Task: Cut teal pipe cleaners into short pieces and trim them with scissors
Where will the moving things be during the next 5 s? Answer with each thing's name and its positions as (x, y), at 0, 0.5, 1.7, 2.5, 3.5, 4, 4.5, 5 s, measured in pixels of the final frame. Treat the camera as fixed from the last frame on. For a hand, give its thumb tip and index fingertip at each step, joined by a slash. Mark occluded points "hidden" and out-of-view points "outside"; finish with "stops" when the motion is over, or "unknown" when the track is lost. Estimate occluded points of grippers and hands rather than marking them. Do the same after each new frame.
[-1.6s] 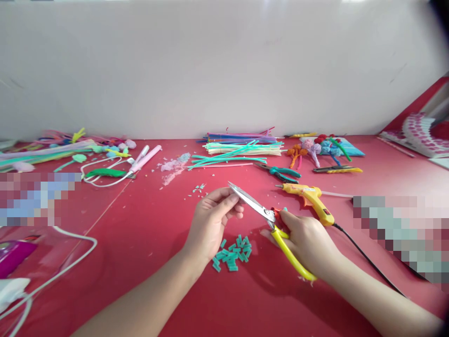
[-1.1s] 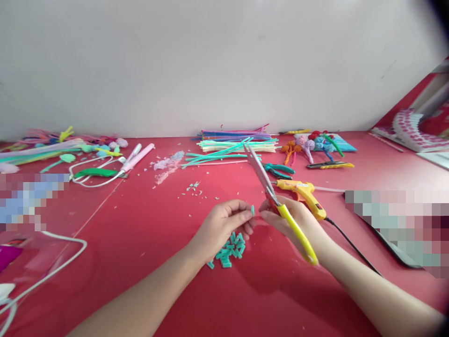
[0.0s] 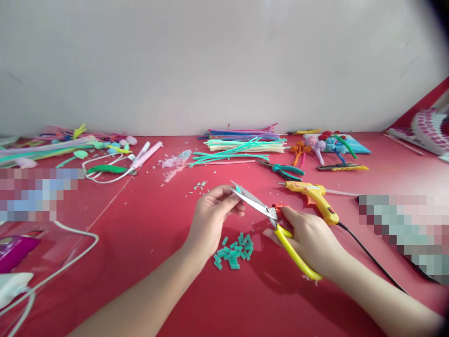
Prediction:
yellow-handled scissors: (274, 219) (275, 219) (291, 206) (273, 219) (279, 216) (282, 210) (284, 199) (286, 200)
short teal pipe cleaner piece: (238, 190) (236, 189) (271, 223) (238, 190) (238, 191) (270, 223) hidden hidden
left hand: (240, 197)/(243, 196) (239, 197)/(243, 196) (273, 225)/(273, 236) (239, 197)/(243, 198) (238, 196)/(242, 194) (270, 228)/(272, 235) (238, 199)/(235, 205) (217, 186)/(213, 172)
right hand: (272, 230)/(287, 230) (273, 231)/(289, 231) (279, 223)/(280, 228) (274, 232)/(289, 231) (279, 225)/(297, 228) (277, 223)/(281, 228) (293, 205)/(300, 213) (292, 209)/(298, 215)

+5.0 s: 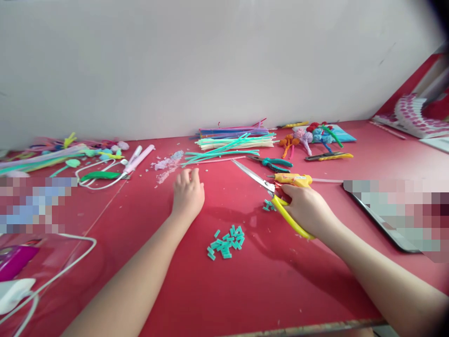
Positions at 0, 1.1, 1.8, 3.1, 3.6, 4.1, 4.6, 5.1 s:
yellow-handled scissors: (272, 192) (264, 206) (265, 205) (262, 209) (266, 203) (273, 198) (268, 202) (260, 208)
short teal pipe cleaner piece: hidden (255, 217) (234, 191) (221, 184) (223, 185) (257, 215) (254, 209) (221, 185)
left hand: (207, 183)/(203, 170) (255, 219)/(255, 223) (235, 195)/(237, 199) (225, 190)/(228, 193) (225, 190)/(227, 191) (256, 215)/(258, 224) (254, 212)/(254, 217) (222, 191)/(224, 189)
right hand: (278, 199)/(284, 204) (264, 223)/(266, 224) (263, 220)/(277, 215) (262, 220)/(276, 219) (264, 212)/(281, 215) (263, 213)/(266, 219) (263, 214)/(272, 217) (259, 219)/(275, 219)

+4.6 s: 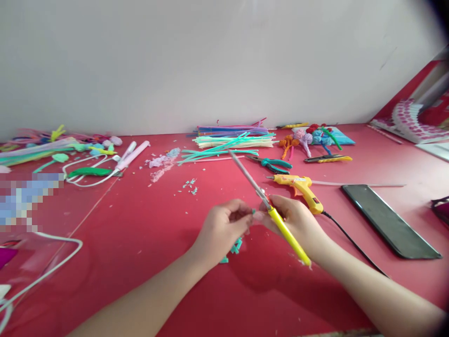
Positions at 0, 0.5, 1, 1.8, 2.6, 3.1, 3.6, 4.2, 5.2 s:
yellow-handled scissors: (268, 205) (259, 211) (259, 213) (264, 204) (270, 204) (276, 200) (276, 201) (262, 209) (258, 213)
short teal pipe cleaner piece: (253, 213) (220, 186) (218, 184) (224, 189) (254, 217) (254, 215) (256, 216) (230, 191) (217, 184)
left hand: (254, 216)/(253, 221) (221, 193)/(223, 191) (220, 192)/(224, 191) (226, 194)/(225, 197) (250, 226)/(253, 232) (253, 220)/(255, 225) (256, 218)/(255, 223) (231, 197)/(232, 197) (218, 192)/(222, 194)

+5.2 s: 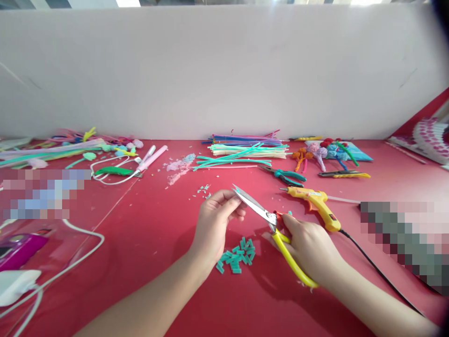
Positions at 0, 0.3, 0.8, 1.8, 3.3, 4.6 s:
yellow-handled scissors: (273, 224) (273, 224) (275, 221) (288, 218) (285, 214) (288, 201)
short teal pipe cleaner piece: (237, 192) (237, 192) (238, 193) (272, 231) (268, 227) hidden
left hand: (238, 199)/(241, 202) (238, 199)/(242, 202) (238, 199)/(242, 201) (274, 231)/(273, 237) (267, 231)/(267, 237) (232, 199)/(233, 200)
right hand: (273, 234)/(289, 238) (273, 233)/(288, 238) (274, 231)/(291, 236) (279, 229)/(284, 235) (278, 225)/(279, 228) (298, 213)/(300, 215)

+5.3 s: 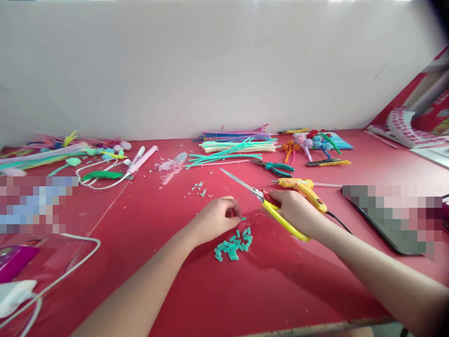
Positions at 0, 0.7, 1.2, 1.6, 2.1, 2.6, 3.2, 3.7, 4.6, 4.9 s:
yellow-handled scissors: (262, 198) (258, 211) (253, 203) (262, 205) (266, 209) (265, 212) (265, 212) (264, 212) (268, 203) (279, 203)
short teal pipe cleaner piece: (243, 218) (256, 217) (254, 216) (248, 204) (235, 189) (235, 189) (229, 185) (227, 185) (245, 195) (262, 213)
left hand: (240, 219)/(242, 221) (255, 220)/(258, 220) (254, 219)/(255, 218) (249, 207)/(248, 209) (235, 195)/(235, 194) (235, 196)/(238, 197) (230, 192)/(230, 191) (229, 192)/(230, 189) (243, 199)/(247, 202) (260, 210)/(264, 221)
right hand: (268, 207)/(274, 212) (263, 219)/(270, 221) (256, 214)/(265, 219) (263, 212)/(273, 216) (266, 220)/(280, 218) (266, 221)/(278, 218) (264, 222)/(279, 221) (264, 221)/(278, 221) (268, 212)/(277, 216) (270, 212)/(269, 217)

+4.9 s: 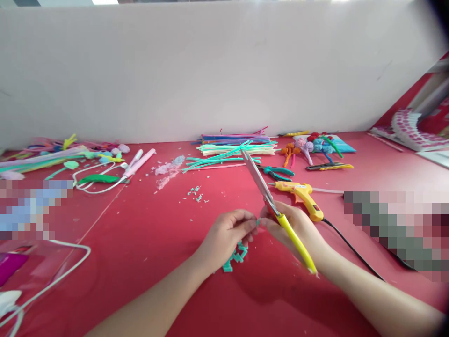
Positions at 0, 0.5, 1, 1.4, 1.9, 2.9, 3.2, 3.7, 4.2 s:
yellow-handled scissors: (276, 212) (270, 218) (262, 217) (262, 219) (262, 220) (277, 209) (274, 215) (262, 218) (262, 220)
short teal pipe cleaner piece: (257, 222) (256, 224) (224, 195) (223, 193) (223, 193) (255, 216) (258, 225) (225, 193) (223, 192)
left hand: (256, 220)/(259, 232) (258, 228)/(259, 230) (225, 202)/(226, 200) (223, 201)/(225, 200) (224, 201)/(225, 199) (253, 218)/(258, 227) (260, 228)/(261, 233) (226, 201)/(229, 199) (223, 200)/(227, 198)
right hand: (266, 222)/(266, 226) (265, 226)/(275, 229) (262, 228)/(276, 227) (261, 231)/(276, 228) (263, 231)/(277, 229) (264, 220)/(264, 225) (263, 224)/(268, 228) (261, 230)/(277, 229) (261, 231)/(277, 230)

